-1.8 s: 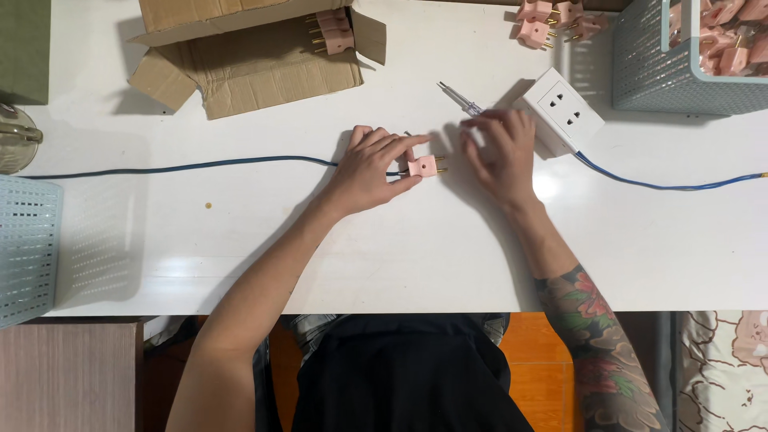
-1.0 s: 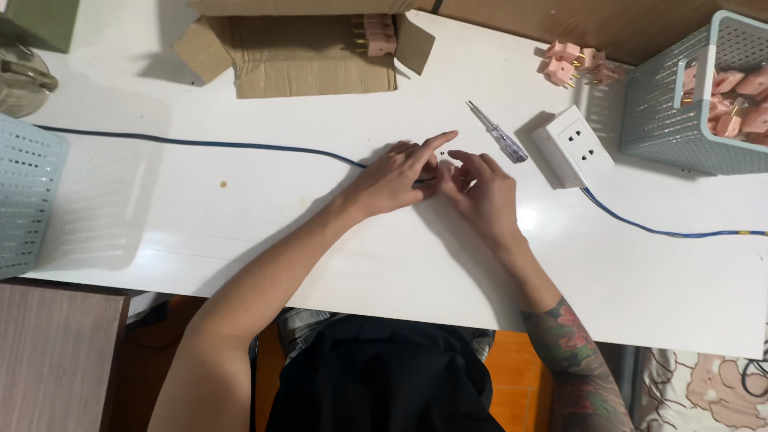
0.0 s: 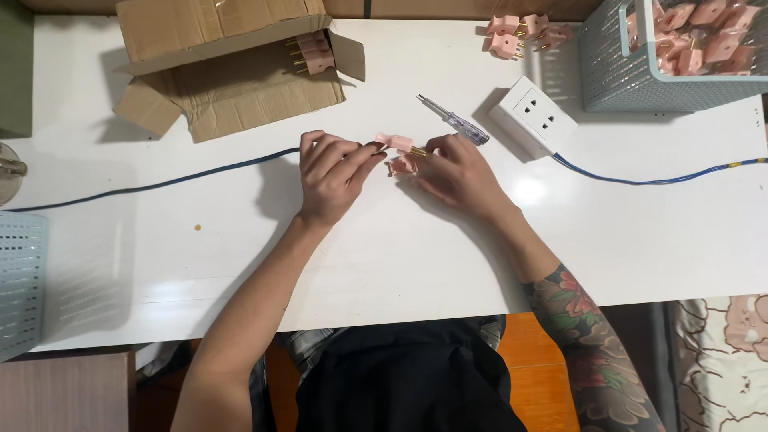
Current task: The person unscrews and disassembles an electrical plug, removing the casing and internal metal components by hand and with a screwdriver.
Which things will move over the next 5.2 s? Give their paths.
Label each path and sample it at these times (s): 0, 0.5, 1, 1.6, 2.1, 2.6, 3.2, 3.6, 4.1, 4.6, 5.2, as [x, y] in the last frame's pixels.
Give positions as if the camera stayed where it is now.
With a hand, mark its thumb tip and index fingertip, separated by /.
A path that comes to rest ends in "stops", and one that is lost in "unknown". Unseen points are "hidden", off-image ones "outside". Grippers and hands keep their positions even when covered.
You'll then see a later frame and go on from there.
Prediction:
pink plug base: [396, 143] [402, 143] [407, 168] [413, 175] stops
pink plug cover: [402, 166] [437, 144] stops
clear-handled tester screwdriver: [456, 121] [456, 121] [456, 121] [457, 121] [466, 146] [447, 164] [443, 166] [437, 167] [424, 158] [428, 161] [433, 163]
dark blue cable: [186, 178] [186, 185] [191, 196] [201, 195] stops
brass plug pin: [419, 149] [417, 137] [420, 163] [425, 169] [421, 168] [422, 168] [421, 168] [420, 169] hidden hidden hidden
brass plug pin: [416, 155] [417, 152] [420, 174] [424, 181] stops
left hand: [381, 151]/[379, 147] [383, 149]/[377, 146] [403, 173]/[406, 145] [418, 181]/[415, 164] [417, 179]/[403, 171] [419, 180]/[407, 168] [419, 180]/[408, 166] [421, 183]/[411, 166] [419, 183]/[410, 169] [420, 183]/[411, 168] [416, 188]/[414, 169]
right hand: [411, 181]/[416, 168] [440, 152]/[440, 141] [412, 177]/[416, 155] [466, 128]/[472, 121] [471, 149]/[468, 134] [445, 167]/[450, 153] [444, 171]/[446, 158] [438, 174]/[449, 141] [430, 156]/[417, 141] [432, 159]/[429, 143] [427, 168]/[437, 140]

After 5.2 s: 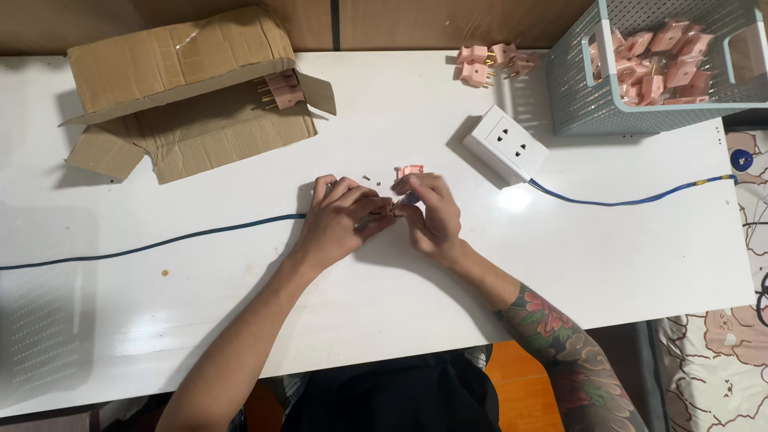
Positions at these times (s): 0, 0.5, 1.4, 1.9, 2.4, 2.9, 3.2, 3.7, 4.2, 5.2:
clear-handled tester screwdriver: [408, 199] [405, 195] [452, 137] [441, 137] [442, 169] [431, 188] [427, 191] [399, 181] [388, 186] [384, 189]
dark blue cable: [163, 242] [162, 243] [173, 238] [173, 238] [178, 235] [177, 235] [178, 235] [177, 236] [172, 237] [161, 239]
small pink cable clamp: hidden hidden [379, 186] [341, 167] stops
left hand: [393, 221]/[390, 202] [395, 221]/[390, 201] [387, 203]/[378, 181] [350, 178]/[345, 160] [396, 213]/[385, 192] [394, 210]/[375, 196] [394, 207]/[375, 199] [395, 210]/[386, 195] [394, 213]/[383, 194] [385, 212]/[381, 195]
right hand: [402, 204]/[410, 179] [405, 199]/[409, 171] [468, 141]/[480, 141] [453, 142]/[465, 136] [457, 173]/[464, 162] [433, 193]/[447, 178] [427, 198]/[440, 182] [391, 175]/[392, 173] [402, 184]/[390, 170] [401, 188]/[388, 168]

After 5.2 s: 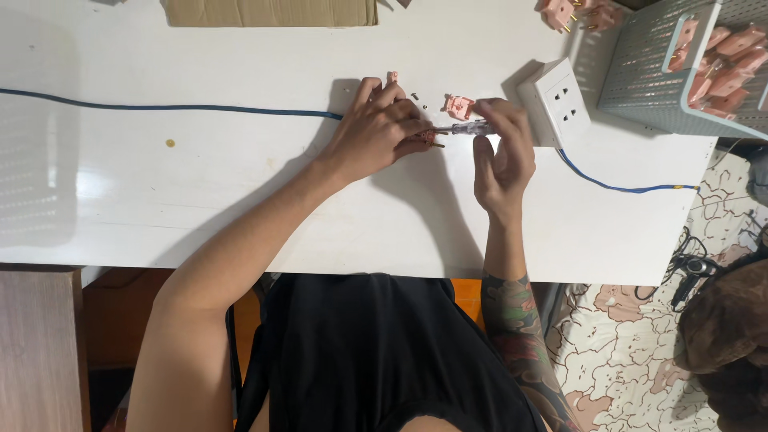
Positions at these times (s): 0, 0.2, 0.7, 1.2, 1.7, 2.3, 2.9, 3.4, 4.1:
clear-handled tester screwdriver: [466, 128] [472, 126] [480, 127] [472, 146] [471, 147] [469, 155] [469, 145] [466, 148] [468, 142]
right hand: [484, 134]/[480, 108] [494, 131]/[488, 107] [490, 132]/[503, 114] [472, 148]/[494, 139] [463, 146]/[488, 143] [462, 150]/[482, 152] [482, 146]/[492, 117] [478, 159]/[478, 127] [491, 153]/[490, 122]

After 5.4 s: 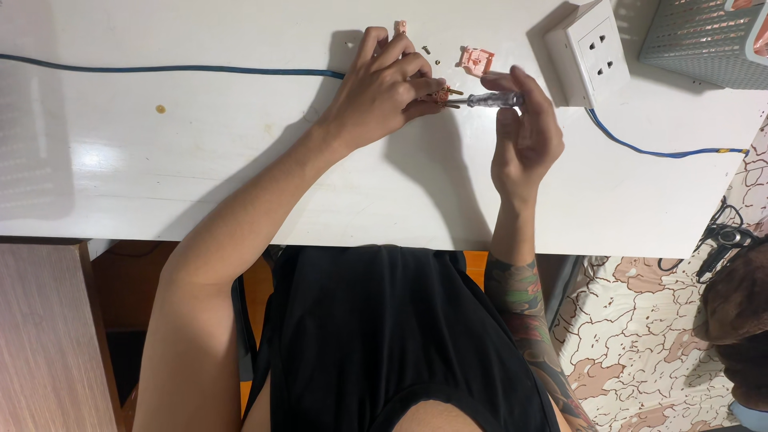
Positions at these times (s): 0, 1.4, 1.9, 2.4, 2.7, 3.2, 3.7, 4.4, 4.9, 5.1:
pink plug base: [439, 95] [438, 95] [438, 95] [439, 95] [440, 94] [435, 93] [444, 100] [453, 101] [460, 102] [464, 106]
clear-handled tester screwdriver: [487, 101] [484, 90] [488, 86] [491, 85] [490, 88] [525, 84] [528, 93] [536, 91] stops
left hand: [447, 105]/[442, 85] [446, 105]/[445, 89] [448, 106]/[443, 87] [450, 105]/[442, 83] [450, 105]/[444, 82] [449, 105]/[456, 47] [449, 96]/[420, 73] [409, 98]/[396, 84] [400, 86]/[388, 78] [403, 93]/[392, 84]
right hand: [508, 106]/[515, 74] [505, 102]/[503, 68] [516, 94]/[519, 57] [523, 86]/[517, 61] [516, 85]/[521, 61] [545, 98]/[572, 71] [533, 123]/[553, 97] [439, 112]/[458, 86] [452, 113]/[470, 91] [450, 118]/[470, 90]

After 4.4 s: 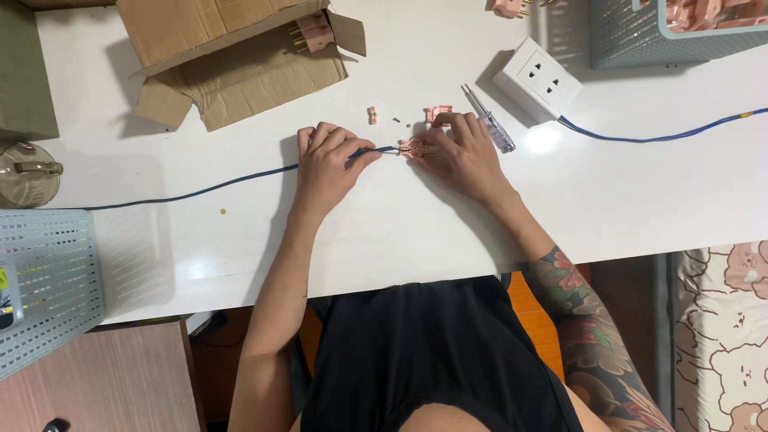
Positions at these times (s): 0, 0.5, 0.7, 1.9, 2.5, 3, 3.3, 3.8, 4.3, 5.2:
pink plug base: [414, 148] [422, 147] [424, 149] [426, 149] [429, 151] [423, 147] [423, 144] [423, 143] [430, 139] [418, 153]
dark blue cable: [216, 187] [216, 187] [216, 187] [203, 171] [222, 161] stops
brass plug pin: hidden hidden hidden hidden hidden hidden hidden [411, 143] [421, 147] [428, 156]
left hand: [381, 155]/[370, 149] [369, 149]/[361, 146] [371, 153]/[363, 149] [355, 95]/[344, 79] [431, 148]/[434, 145] [402, 127]/[399, 120] [405, 131]/[410, 126] [409, 142]/[413, 131] [420, 147]/[426, 130] [422, 173]/[427, 140]
right hand: [413, 159]/[419, 136] [424, 157]/[432, 137] [422, 161]/[430, 136] [443, 136]/[442, 129] [424, 154]/[423, 148] [421, 156]/[425, 147] [425, 155]/[429, 150] [430, 153]/[432, 148] [433, 152]/[435, 149] [435, 158]/[436, 153]

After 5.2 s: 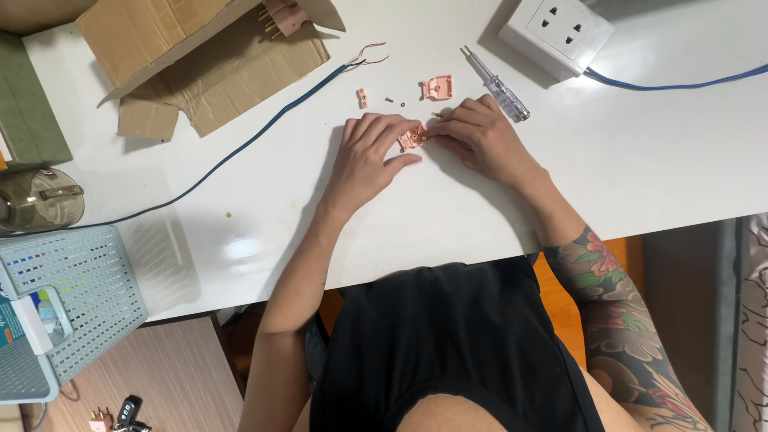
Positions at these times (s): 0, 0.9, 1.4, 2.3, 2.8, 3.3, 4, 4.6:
left hand: [420, 157]/[420, 121] [408, 146]/[413, 142] [407, 146]/[406, 144] [418, 132]/[416, 128] [414, 125]/[410, 123] [420, 122]/[417, 123] [420, 144]/[425, 123] [417, 144]/[424, 130]
right hand: [434, 138]/[435, 133] [435, 139]/[433, 138] [447, 120]/[439, 111] [446, 125]/[445, 119] [433, 133]/[430, 128] [437, 129]/[433, 124] stops

